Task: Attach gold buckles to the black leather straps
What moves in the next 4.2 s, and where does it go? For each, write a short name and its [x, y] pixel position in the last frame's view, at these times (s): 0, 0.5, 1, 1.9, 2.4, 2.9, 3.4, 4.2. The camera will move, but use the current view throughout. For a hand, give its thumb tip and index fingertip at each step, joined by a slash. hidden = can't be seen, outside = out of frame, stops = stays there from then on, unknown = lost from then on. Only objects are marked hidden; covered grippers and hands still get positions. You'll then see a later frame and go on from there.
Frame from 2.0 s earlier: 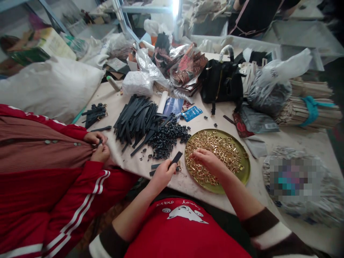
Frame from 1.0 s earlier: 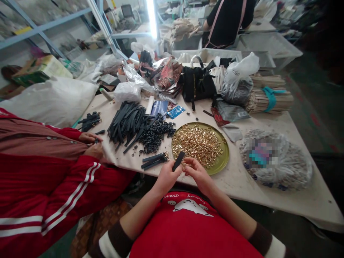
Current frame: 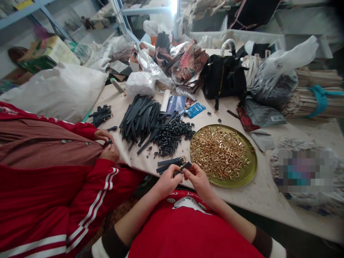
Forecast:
black leather strap: [184, 168] [185, 165] [206, 188] [195, 186] [165, 160] [168, 156] [200, 177] [222, 199]
gold buckle: [182, 168] [180, 166] [199, 190] [188, 185] hidden hidden hidden [214, 197]
small black keeper loop: hidden hidden hidden hidden [176, 145] [180, 146] [203, 174] hidden
left hand: [181, 173]/[182, 175] [183, 169]/[182, 175] [203, 192]/[203, 199] [193, 189]/[189, 191] [166, 161]/[168, 164] [170, 155]/[171, 157] [201, 178]/[200, 184] [218, 202]/[213, 189]
right hand: [183, 170]/[184, 171] [184, 166]/[185, 169] [204, 192]/[205, 191] [193, 192]/[192, 191] [177, 146]/[176, 146] [180, 147]/[180, 148] [203, 173]/[203, 171] [220, 199]/[214, 197]

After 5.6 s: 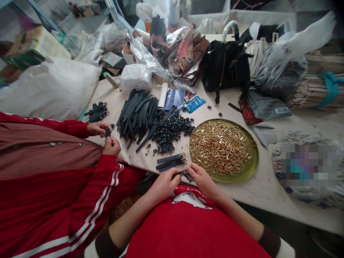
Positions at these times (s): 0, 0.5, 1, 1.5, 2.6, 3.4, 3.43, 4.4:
black leather strap: [182, 174] [178, 167] [190, 182] [212, 200] [212, 206] [218, 218] [218, 218] [190, 184]
left hand: [181, 176]/[182, 179] [187, 173]/[181, 169] [193, 184]/[193, 181] [214, 200]/[214, 196] [212, 209]/[211, 209] [223, 221]/[225, 216] [222, 221]/[225, 216] [190, 187]/[188, 194]
right hand: [186, 168]/[187, 175] [183, 161]/[181, 167] [194, 177]/[194, 182] [220, 196]/[217, 199] [214, 202]/[213, 199] [220, 214]/[221, 216] [220, 215]/[220, 216] [193, 183]/[188, 180]

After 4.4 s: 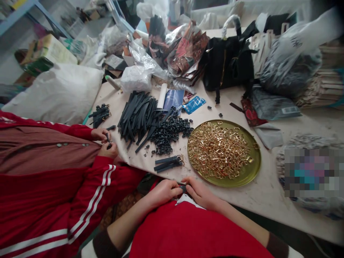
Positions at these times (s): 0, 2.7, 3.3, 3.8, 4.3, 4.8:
black leather strap: hidden [129, 106] [193, 199] [182, 204] [158, 168] [159, 159]
left hand: [182, 191]/[180, 198] [128, 110]/[128, 109] [208, 195]/[209, 187] [194, 192]/[199, 188] [165, 154]/[168, 155] [166, 149]/[169, 150]
right hand: [186, 187]/[181, 184] [175, 166]/[175, 169] [216, 177]/[212, 174] [199, 171]/[195, 170] [184, 137]/[184, 137] [183, 134]/[182, 136]

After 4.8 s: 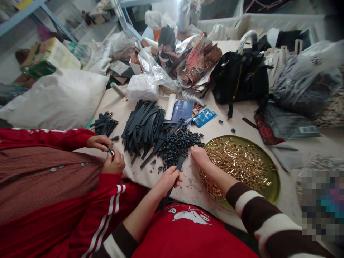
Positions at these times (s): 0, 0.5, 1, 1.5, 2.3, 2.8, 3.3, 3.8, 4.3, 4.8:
black leather strap: [172, 183] [188, 201] [232, 234] [236, 235] [201, 202] [191, 193] [208, 221] [236, 244] [205, 208] [187, 185]
small black keeper loop: [191, 148] [201, 189] [248, 236] [247, 247] [212, 200] [197, 189] [212, 221] hidden hidden hidden
left hand: [180, 171]/[182, 172] [201, 188]/[200, 193] [255, 246]/[242, 241] [234, 236]/[232, 238] [201, 208]/[200, 213] [191, 197]/[191, 203] [210, 228]/[207, 234] [231, 254]/[229, 231] [204, 214]/[202, 218] [185, 187]/[187, 192]
right hand: [194, 150]/[193, 151] [204, 192]/[202, 190] [257, 242]/[246, 237] [256, 256]/[246, 249] [217, 204]/[214, 197] [198, 192]/[200, 192] [216, 225]/[215, 220] [238, 248]/[233, 244] [214, 212]/[213, 214] [204, 174]/[204, 173]

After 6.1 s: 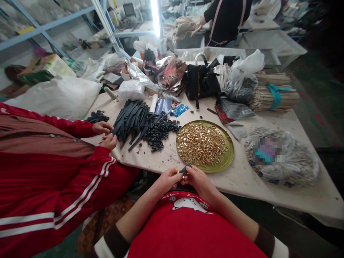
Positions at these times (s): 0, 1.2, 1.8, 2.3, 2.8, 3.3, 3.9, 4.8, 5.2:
black leather strap: [183, 172] [155, 146] [155, 136] [177, 154] [185, 160] [186, 168] [183, 165] [158, 145] [164, 149]
gold buckle: [187, 167] hidden hidden hidden hidden hidden [180, 164] hidden hidden
small black keeper loop: hidden [168, 133] [163, 140] [183, 157] [188, 160] [188, 167] hidden hidden hidden
left hand: [185, 174]/[183, 178] [155, 148]/[155, 152] [159, 139]/[159, 139] [182, 157]/[181, 161] [183, 162]/[184, 169] [186, 170]/[187, 177] [181, 168]/[181, 164] [160, 147]/[160, 149] [164, 154]/[168, 152]
right hand: [186, 167]/[185, 172] [168, 134]/[167, 135] [164, 136]/[163, 142] [184, 155]/[183, 160] [191, 160]/[191, 163] [189, 166]/[189, 166] [186, 161]/[187, 167] [161, 143]/[162, 147] [164, 149]/[167, 149]

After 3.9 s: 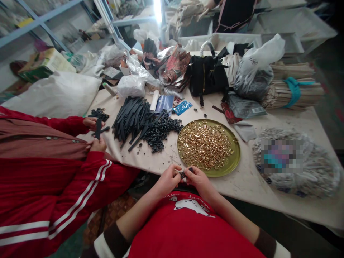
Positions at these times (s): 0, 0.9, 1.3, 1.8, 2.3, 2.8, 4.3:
black leather strap: [183, 173] [159, 153] [165, 159] [184, 182] [189, 188] [177, 185] [155, 153]
gold buckle: [180, 171] hidden hidden hidden hidden hidden [170, 155]
left hand: [180, 175]/[181, 171] [159, 151]/[160, 153] [163, 160]/[168, 158] [185, 184]/[188, 175] [189, 189]/[188, 199] [174, 190]/[175, 196] [166, 159]/[171, 160]
right hand: [186, 170]/[187, 175] [160, 147]/[162, 151] [164, 154]/[167, 154] [187, 181]/[189, 181] [192, 185]/[191, 185] [179, 182]/[174, 180] [174, 147]/[177, 152]

